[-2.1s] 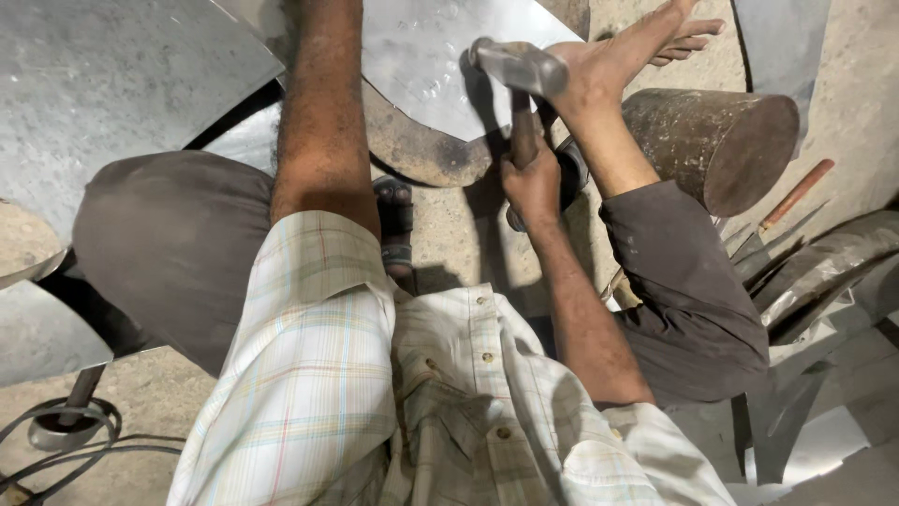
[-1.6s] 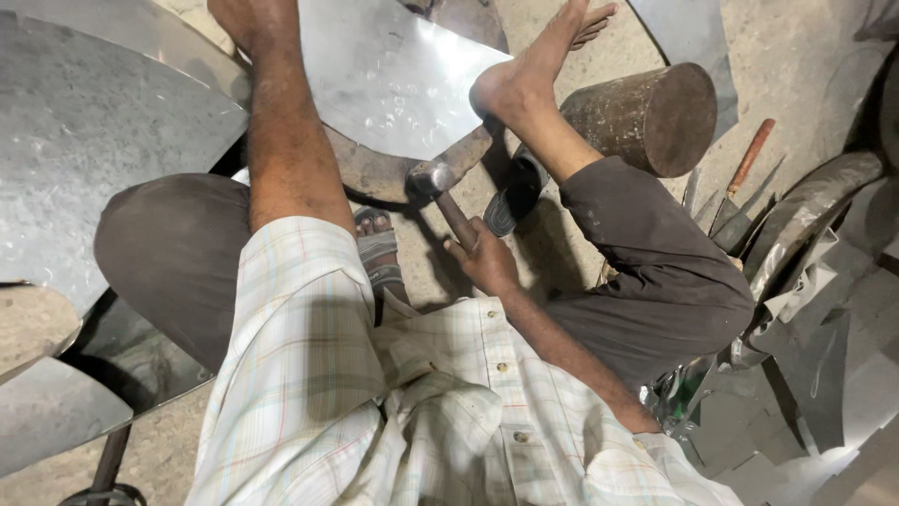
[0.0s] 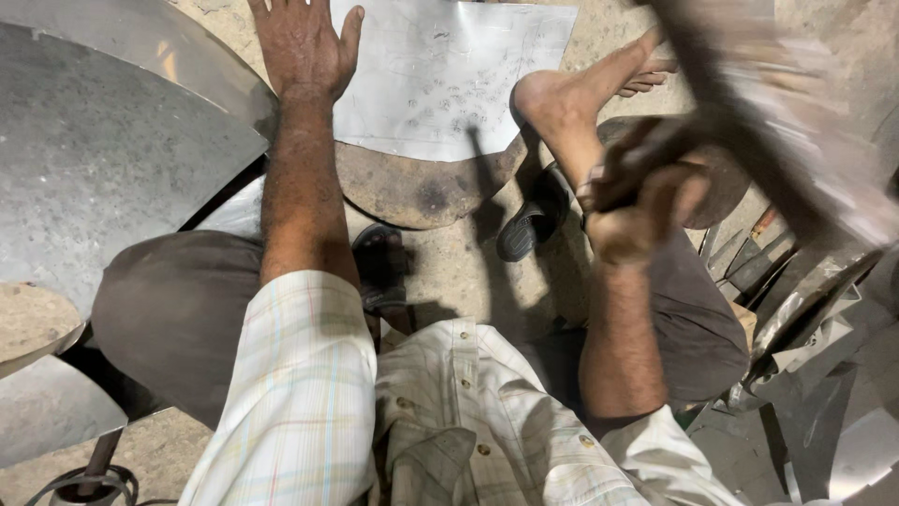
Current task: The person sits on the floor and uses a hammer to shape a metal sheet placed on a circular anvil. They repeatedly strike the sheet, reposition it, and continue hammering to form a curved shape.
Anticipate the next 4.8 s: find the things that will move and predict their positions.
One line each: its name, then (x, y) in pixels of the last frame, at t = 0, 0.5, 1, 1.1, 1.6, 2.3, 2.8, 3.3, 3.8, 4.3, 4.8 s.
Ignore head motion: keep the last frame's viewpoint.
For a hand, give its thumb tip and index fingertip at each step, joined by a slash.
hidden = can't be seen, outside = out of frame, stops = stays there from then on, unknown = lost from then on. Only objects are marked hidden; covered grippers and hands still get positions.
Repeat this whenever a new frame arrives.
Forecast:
steel hammer with wooden handle: (723, 129) (523, 75) (763, 231) (504, 54) (759, 107) (632, 81) (493, 140) (538, 134) (493, 108) (462, 157) (545, 140)
curved-edge shiny metal sheet: hidden hidden (436, 79) (425, 77) (432, 72) (432, 73) (439, 70) (437, 61) (453, 69) stops
right hand: (665, 187)/(634, 157) (523, 116)/(508, 137) (625, 174)/(606, 101) (513, 90)/(519, 64) (637, 108)/(615, 58) (556, 63)/(566, 39) (474, 171)/(477, 165) (541, 198)/(526, 178) (498, 137)/(497, 137) (451, 180)/(456, 161) (686, 41)/(688, 1)

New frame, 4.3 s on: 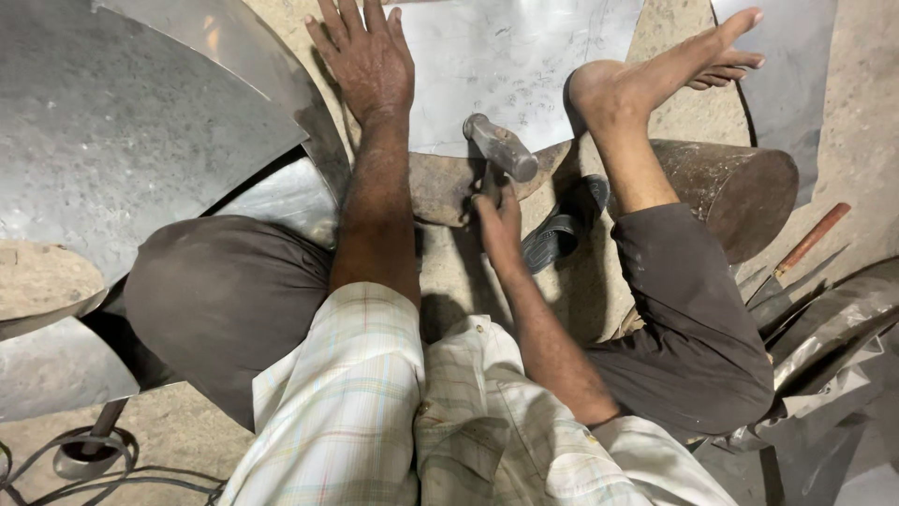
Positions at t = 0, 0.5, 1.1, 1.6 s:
steel hammer with wooden handle: (494, 164) (585, 161) (850, 151) (597, 82)
right hand: (481, 187)/(488, 168) (744, 75)/(750, 32) (718, 165)/(695, 169) (539, 117)/(551, 142)

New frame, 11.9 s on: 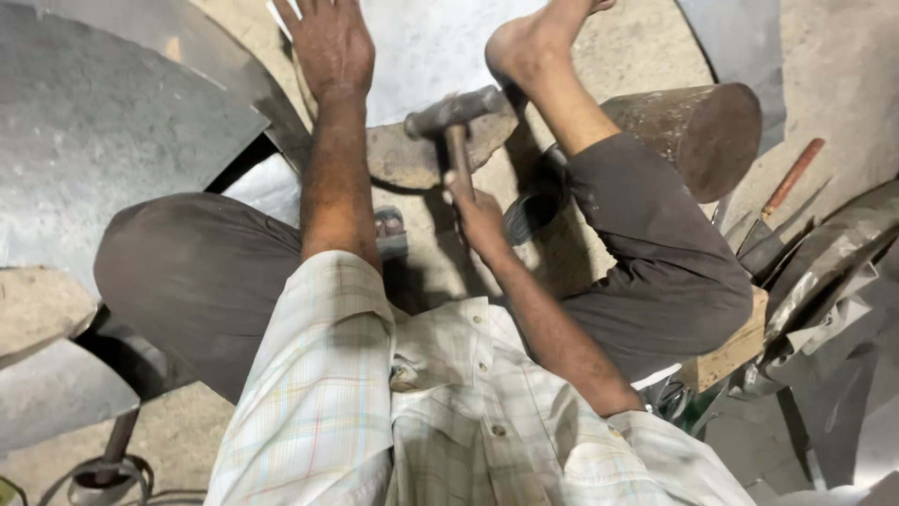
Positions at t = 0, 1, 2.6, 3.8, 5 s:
steel hammer with wooden handle: (457, 138) (460, 171) hidden hidden hidden
curved-edge shiny metal sheet: hidden (426, 27) (216, 137) (214, 246) (209, 250)
right hand: (457, 176)/(455, 206) (432, 233)/(454, 203) (358, 151)/(358, 127) (316, 221)/(328, 213) (318, 215)/(337, 211)

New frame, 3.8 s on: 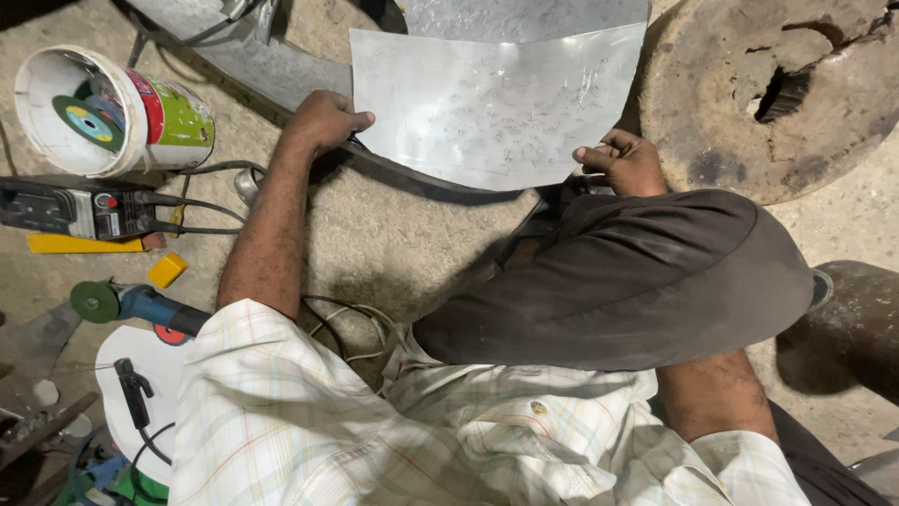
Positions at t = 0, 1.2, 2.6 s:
left hand: (372, 120)/(354, 126) (361, 113)/(353, 106) (363, 111)/(354, 101)

